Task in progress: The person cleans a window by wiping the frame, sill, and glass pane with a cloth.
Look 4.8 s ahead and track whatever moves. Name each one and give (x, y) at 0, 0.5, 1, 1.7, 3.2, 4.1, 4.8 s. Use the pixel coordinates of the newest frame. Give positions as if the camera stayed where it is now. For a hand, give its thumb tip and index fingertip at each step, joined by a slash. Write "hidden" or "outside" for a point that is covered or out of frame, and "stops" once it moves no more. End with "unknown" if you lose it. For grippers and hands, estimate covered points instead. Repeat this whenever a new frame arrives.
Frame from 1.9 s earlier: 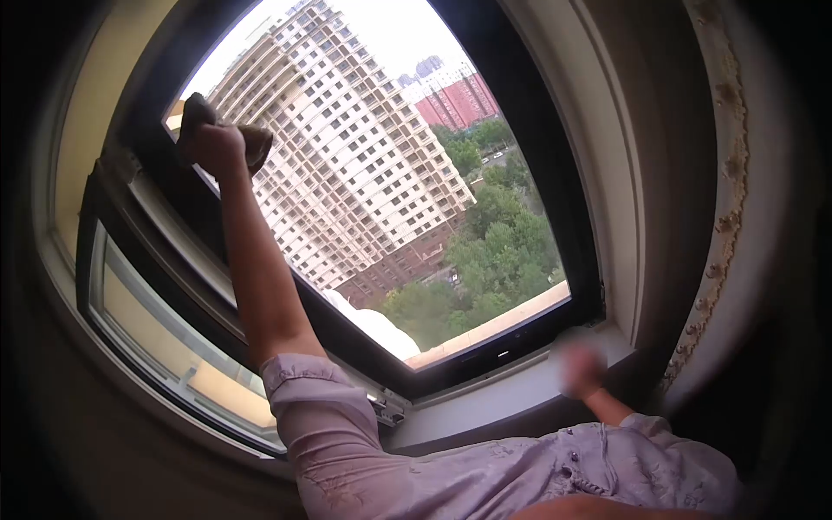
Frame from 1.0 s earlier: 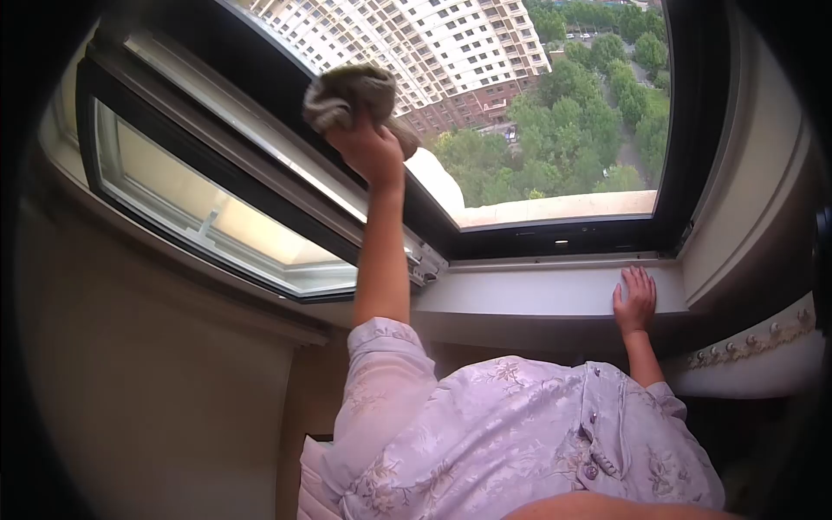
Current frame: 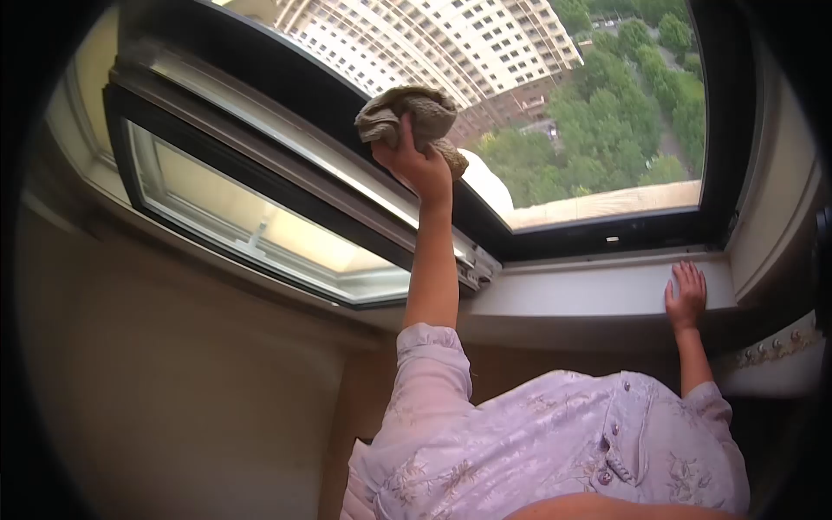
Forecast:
olive-gray cleaning cloth: (410, 120) (486, 189) (511, 189) (570, 275) (711, 219) (618, 225) (600, 206)
left hand: (419, 142)/(406, 114) (491, 207)/(485, 183) (513, 212)/(515, 191) (547, 258)/(576, 251) (518, 277)/(501, 264) (504, 247)/(502, 219) (501, 247)/(502, 217)
right hand: (674, 282)/(677, 267) (675, 285)/(679, 268) (673, 283)/(677, 266) (602, 254)/(565, 257) (708, 206)/(728, 199) (621, 241)/(626, 219) (592, 223)/(601, 197)

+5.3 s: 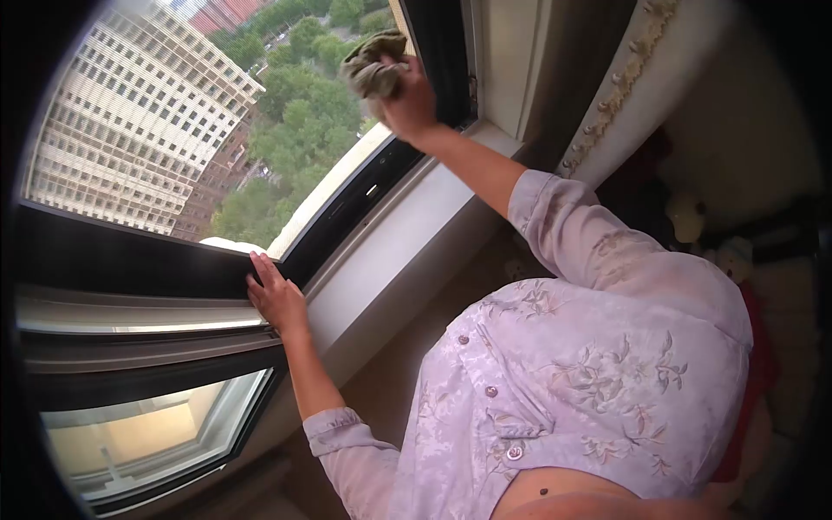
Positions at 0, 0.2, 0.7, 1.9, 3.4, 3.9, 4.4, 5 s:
olive-gray cleaning cloth: (374, 68) (267, 189) (270, 92) hidden hidden (241, 205) (303, 124) (413, 30)
right hand: (371, 88)/(380, 58) (278, 194)/(260, 193) (277, 112)/(269, 90) unknown

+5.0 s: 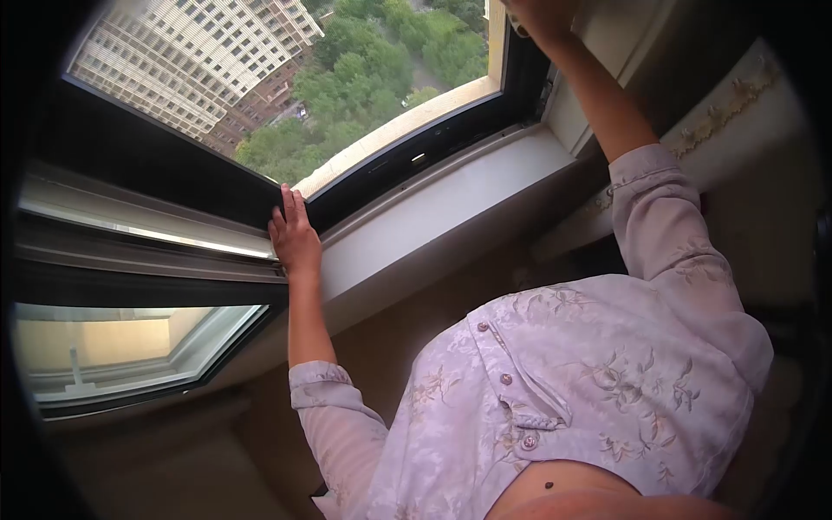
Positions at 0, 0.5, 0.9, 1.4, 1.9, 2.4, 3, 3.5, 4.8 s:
olive-gray cleaning cloth: (515, 18) (482, 158) (463, 188) (458, 209) (416, 203) (408, 257) (345, 194) (354, 156) (372, 145)
left hand: (298, 222)/(294, 192) (367, 204)/(343, 189) (457, 207)/(446, 180) (434, 222)/(430, 196) (384, 225)/(383, 207) (434, 237)/(413, 211) (322, 190)/(319, 176) (349, 180)/(363, 153) (362, 157)/(370, 140)
right hand: outside (498, 135)/(471, 134) (480, 163)/(450, 169) (474, 173)/(451, 177) (443, 223)/(424, 207) (435, 257)/(425, 215) (439, 174)/(418, 160) (480, 126)/(482, 100) (504, 124)/(502, 97)

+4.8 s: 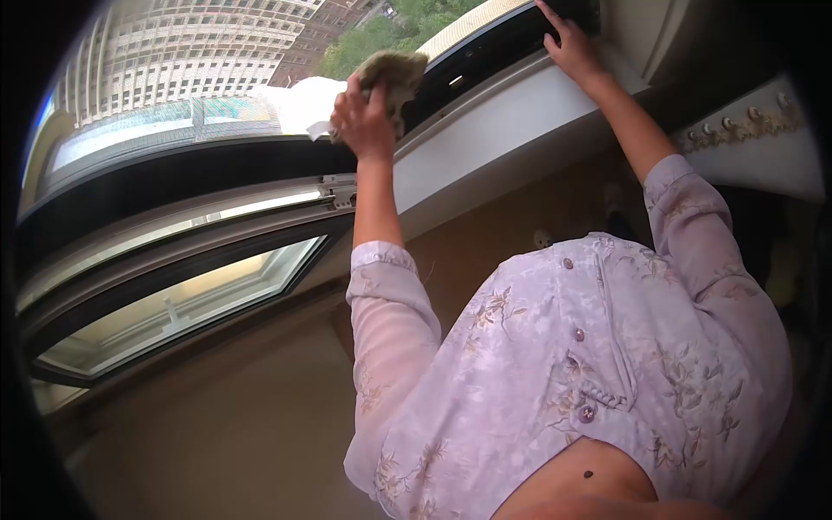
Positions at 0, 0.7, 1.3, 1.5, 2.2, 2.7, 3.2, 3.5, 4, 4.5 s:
olive-gray cleaning cloth: (387, 83) (362, 134) (350, 144) (244, 141) (414, 99) (510, 15) outside outside outside (437, 103)
left hand: (380, 98)/(384, 80) (358, 154)/(349, 131) (347, 159)/(330, 138) (263, 154)/(232, 151) (403, 130)/(411, 104) (485, 38)/(509, 19) (519, 14)/outside outside (350, 11)/outside (400, 112)/(440, 94)
right hand: (551, 36)/(543, 5) (546, 35)/(536, 2) (547, 33)/(535, 1) (548, 36)/(536, 3) (548, 36)/(537, 3) (551, 37)/outside (555, 45)/(552, 12) (555, 46)/(546, 13) (553, 47)/(547, 13) (526, 61)/(520, 43)

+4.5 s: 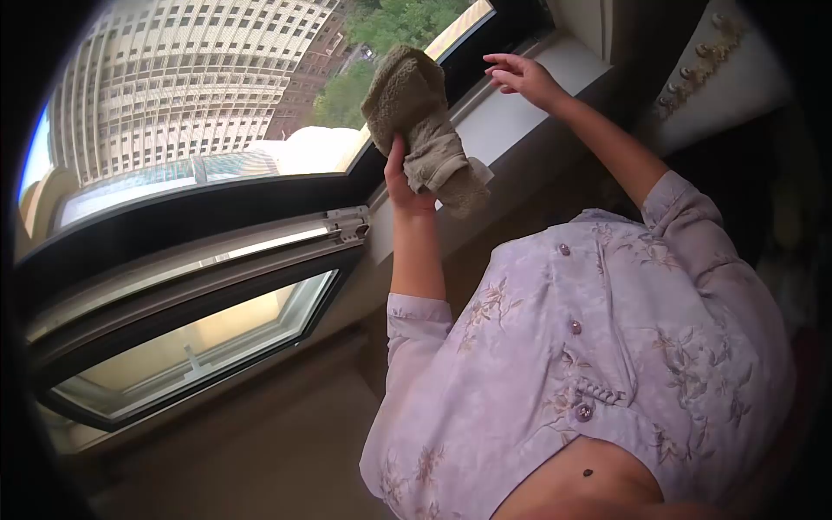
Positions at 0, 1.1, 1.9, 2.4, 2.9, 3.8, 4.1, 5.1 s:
olive-gray cleaning cloth: (419, 125) hidden hidden hidden hidden hidden (321, 51) (335, 175)

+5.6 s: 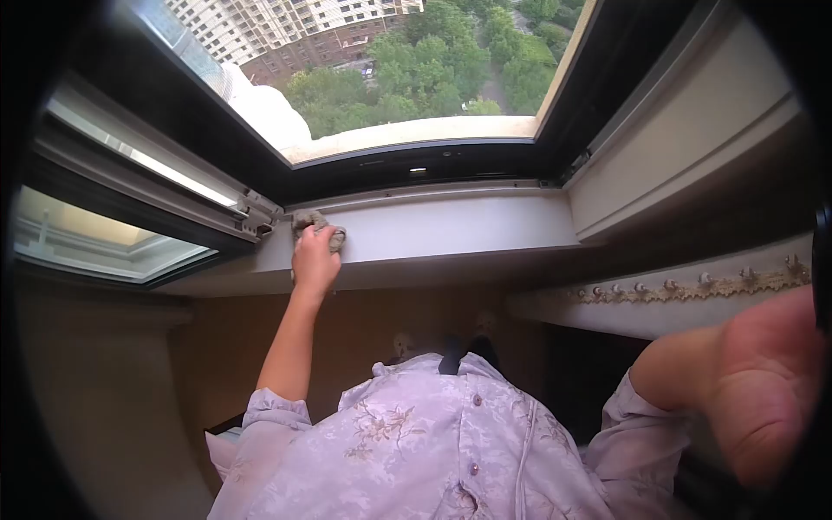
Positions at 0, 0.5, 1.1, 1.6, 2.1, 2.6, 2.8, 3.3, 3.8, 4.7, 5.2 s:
olive-gray cleaning cloth: (318, 230) (550, 207) (273, 252) (439, 230) (460, 337) (529, 308) (550, 305) (588, 280) (601, 281) (566, 313) (499, 378)
left hand: (331, 251)/(333, 230) (555, 240)/(564, 229) (284, 273)/(279, 247) (431, 258)/(449, 246) (466, 303)/(480, 286) (541, 279)/(553, 287) (557, 269)/(569, 277) (596, 240)/(600, 241) (602, 247)/(604, 247) (484, 344)/(483, 337) (494, 355)/(507, 355)

